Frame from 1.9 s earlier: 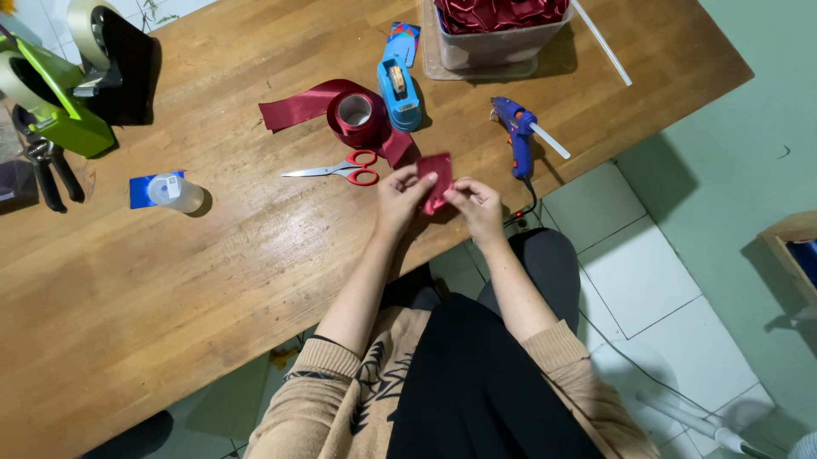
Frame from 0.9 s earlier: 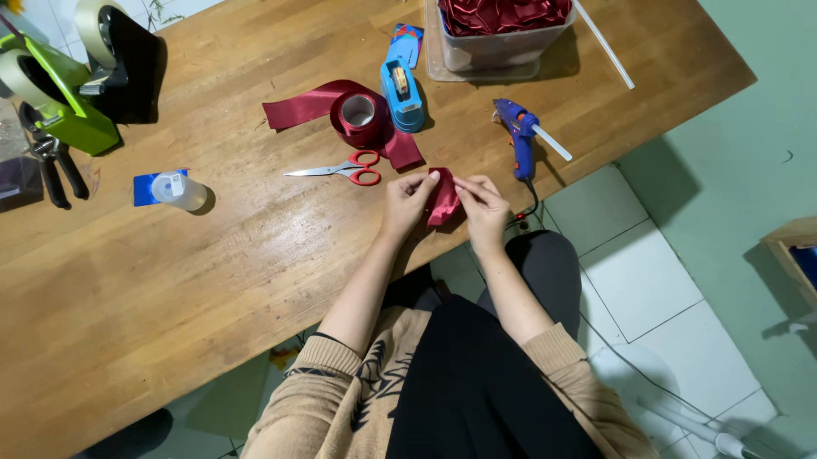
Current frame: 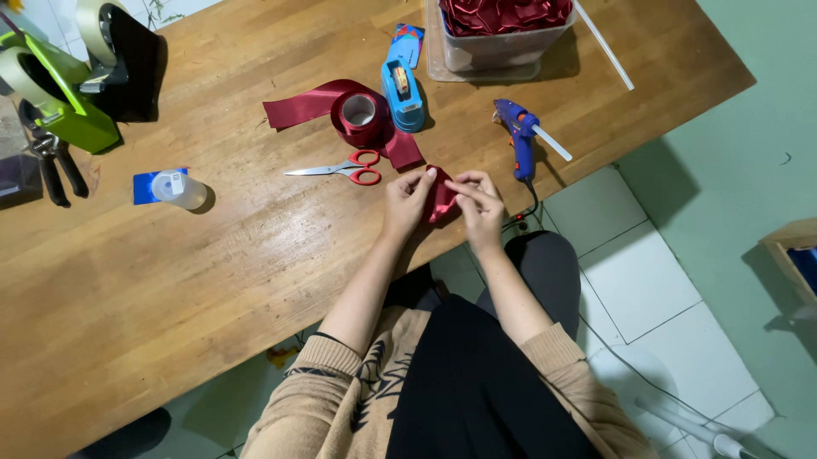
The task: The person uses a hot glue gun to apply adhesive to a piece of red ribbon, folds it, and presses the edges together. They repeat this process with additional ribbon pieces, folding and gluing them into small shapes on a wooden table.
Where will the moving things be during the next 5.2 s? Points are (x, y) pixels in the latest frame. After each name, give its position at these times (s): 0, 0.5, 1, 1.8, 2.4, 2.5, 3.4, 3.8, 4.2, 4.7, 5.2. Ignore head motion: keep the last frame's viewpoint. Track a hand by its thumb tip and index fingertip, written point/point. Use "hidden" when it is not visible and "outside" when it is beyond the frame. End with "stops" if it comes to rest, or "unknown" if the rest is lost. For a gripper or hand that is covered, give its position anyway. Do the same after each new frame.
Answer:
small red satin ribbon piece: (442, 195) (442, 204) (442, 204) (462, 193) (450, 178) (449, 177) (450, 182) stops
blue hot glue gun: (520, 129) (520, 129) (520, 129) (520, 129) (521, 128) (520, 127) (511, 185) (501, 196) (500, 196) (501, 196) (509, 197)
left hand: (433, 170)/(440, 173) (444, 180)/(447, 187) (447, 184)/(449, 189) (464, 205)/(436, 146) (441, 180)/(436, 169) (440, 179)/(437, 169) (438, 177)/(438, 168) stops
right hand: (458, 192)/(447, 181) (448, 191)/(452, 191) (444, 200)/(451, 198) (465, 185)/(481, 169) (517, 159)/(558, 149) (511, 153)/(552, 135) (493, 196)/(504, 196) (480, 206)/(497, 211) (482, 208)/(496, 214) (483, 210)/(496, 213) (495, 209)/(508, 212)

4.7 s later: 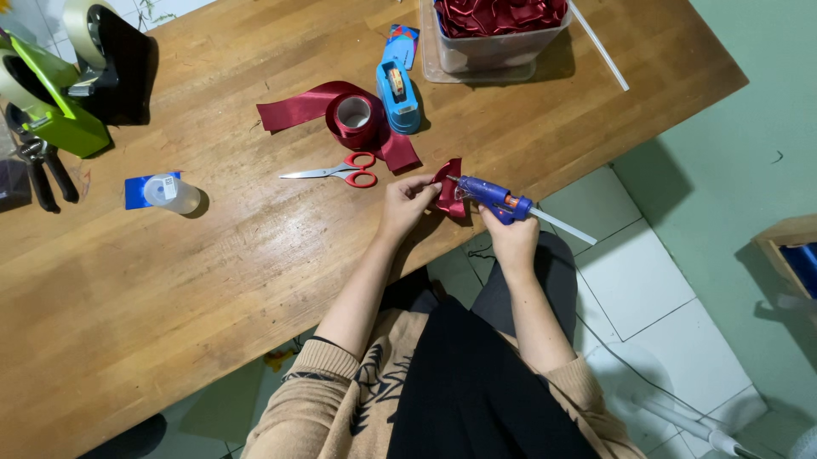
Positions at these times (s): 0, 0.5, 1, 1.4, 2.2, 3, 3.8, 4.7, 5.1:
small red satin ribbon piece: (449, 189) (450, 188) (449, 189) (449, 180) (448, 179) (448, 180) (453, 181) (498, 201) (509, 207)
blue hot glue gun: (498, 199) (507, 199) (505, 200) (505, 207) (504, 209) (510, 198) (529, 128) (540, 133) (540, 133)
left hand: (438, 185)/(441, 175) (436, 185)/(440, 175) (438, 184)/(441, 173) (437, 181)/(437, 171) (436, 179)/(436, 169) (434, 180)/(435, 170) (439, 181)/(438, 171) (486, 210)/(477, 168) (507, 234)/(522, 228)
right hand: (481, 212)/(494, 216) (492, 211)/(505, 214) (494, 212)/(506, 215) (491, 216)/(505, 221) (494, 221)/(509, 223) (496, 207)/(514, 208) (514, 148)/(535, 137) (505, 228)/(536, 195) (513, 227)/(547, 199)

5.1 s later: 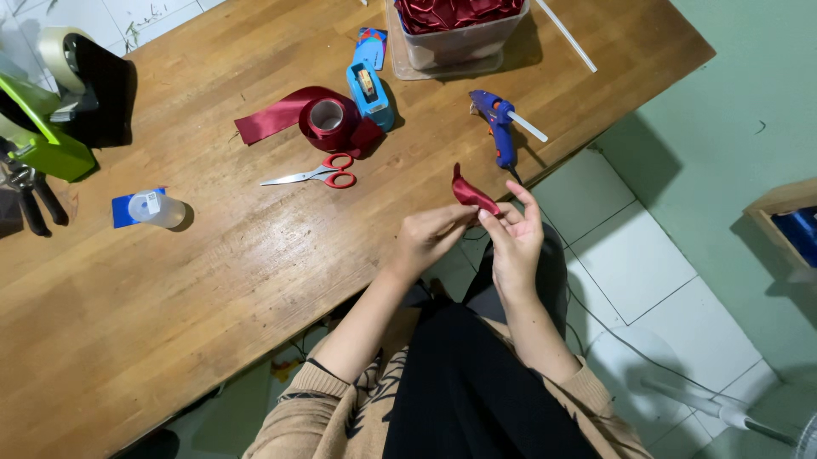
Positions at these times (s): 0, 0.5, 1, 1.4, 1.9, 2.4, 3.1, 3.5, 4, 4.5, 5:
small red satin ribbon piece: (472, 193) (471, 197) (474, 192) (476, 190) (483, 190) (483, 197) (484, 195) (475, 193) (477, 249) (497, 199) (495, 200)
left hand: (470, 218)/(483, 211) (472, 218)/(476, 212) (469, 220)/(471, 217) (474, 223)/(471, 218) (484, 217)/(474, 208) (481, 214)/(437, 194) (480, 214)/(437, 194) (461, 206)/(432, 180) (456, 240)/(457, 200) (487, 237)/(478, 187) (476, 227)/(480, 223)
right hand: (480, 213)/(512, 183) (480, 221)/(511, 186) (477, 225)/(493, 218) (480, 219)/(494, 220) (485, 215)/(509, 212) (489, 218)/(512, 206) (492, 224)/(501, 204) (519, 211)/(504, 189) (560, 232)/(476, 240) (559, 219)/(510, 189) (508, 222)/(511, 193)

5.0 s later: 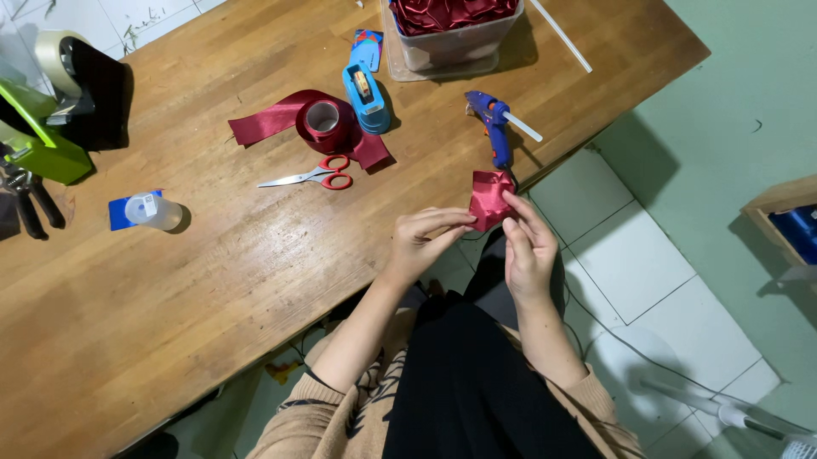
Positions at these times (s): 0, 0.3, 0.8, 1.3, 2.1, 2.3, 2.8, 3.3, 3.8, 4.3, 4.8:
small red satin ribbon piece: (490, 199) (487, 196) (491, 199) (491, 201) (486, 204) (477, 195) (451, 147) outside hidden hidden hidden
left hand: (471, 226)/(476, 222) (467, 221)/(469, 219) (469, 224)/(470, 223) (478, 225)/(463, 212) (472, 218)/(436, 198) (463, 207)/(429, 195) (452, 158)/(436, 147) outside outside (387, 40)/(405, 11) (365, 163)/(370, 147)
right hand: (504, 221)/(506, 193) (486, 229)/(490, 215) (475, 226)/(484, 220) (481, 223)/(494, 224) (483, 215)/(510, 217) (476, 205)/(501, 205) (454, 168)/(473, 162) (440, 167)/(448, 153) (445, 165)/(449, 154) (444, 170)/(446, 160) (435, 179)/(437, 170)

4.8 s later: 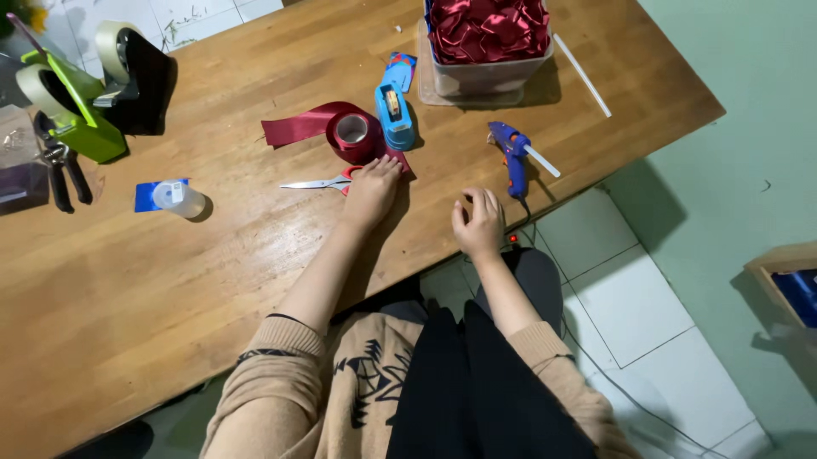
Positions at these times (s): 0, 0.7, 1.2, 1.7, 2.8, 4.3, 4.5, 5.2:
blue hot glue gun: (512, 150) (512, 150) (512, 150) (517, 151) (507, 207) (506, 216) (499, 222) (500, 224)
small red satin ribbon piece: (397, 162) (453, 208) (460, 222) (444, 198) (445, 198) (441, 193) stops
left hand: (394, 178)/(401, 164) (443, 228)/(458, 217) (462, 213)/(457, 198) (438, 188)/(441, 184) (442, 197)/(444, 189) (433, 184)/(437, 179) stops
right hand: (459, 204)/(463, 196) (482, 205)/(479, 182) (461, 213)/(469, 206) (500, 171)/(528, 154) (493, 212)/(505, 220) (489, 221)/(503, 229) (485, 228)/(500, 236) (486, 231)/(500, 240)

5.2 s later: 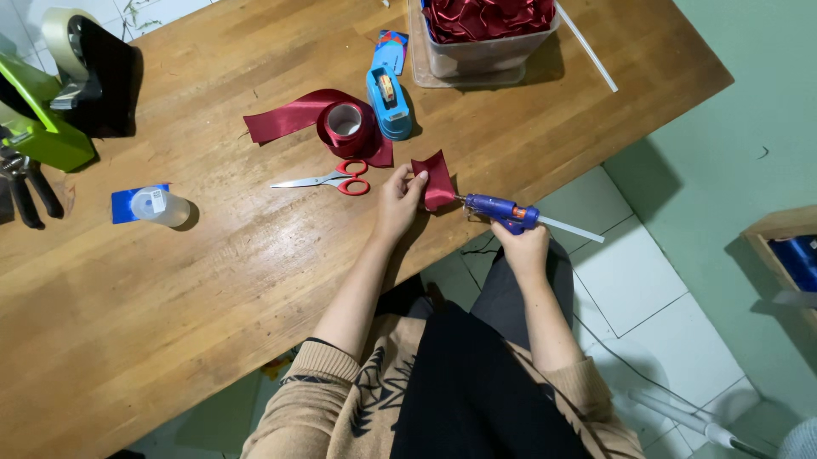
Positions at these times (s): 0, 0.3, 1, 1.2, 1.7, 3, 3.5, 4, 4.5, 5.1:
blue hot glue gun: (503, 212) (500, 214) (524, 142) (507, 133) stops
small red satin ribbon piece: (435, 181) (433, 182) (434, 179) (435, 178) (435, 178) (454, 169) (451, 167) (449, 166) (442, 160) (443, 172)
left hand: (425, 173)/(428, 170) (424, 172)/(426, 170) (422, 173)/(425, 168) (425, 173)/(427, 166) (424, 173)/(427, 168) (445, 192)/(439, 182) (448, 198)/(439, 176) (444, 191)/(437, 173) (438, 183)/(430, 167) (435, 189)/(417, 162)
right hand: (489, 221)/(505, 229) (486, 226)/(504, 228) (515, 166)/(524, 159) (504, 155)/(515, 141) (510, 168)/(535, 148) (459, 192)/(460, 188) (453, 187)/(458, 182) (447, 184)/(453, 180) (438, 178)/(444, 177) (440, 186)/(446, 185)

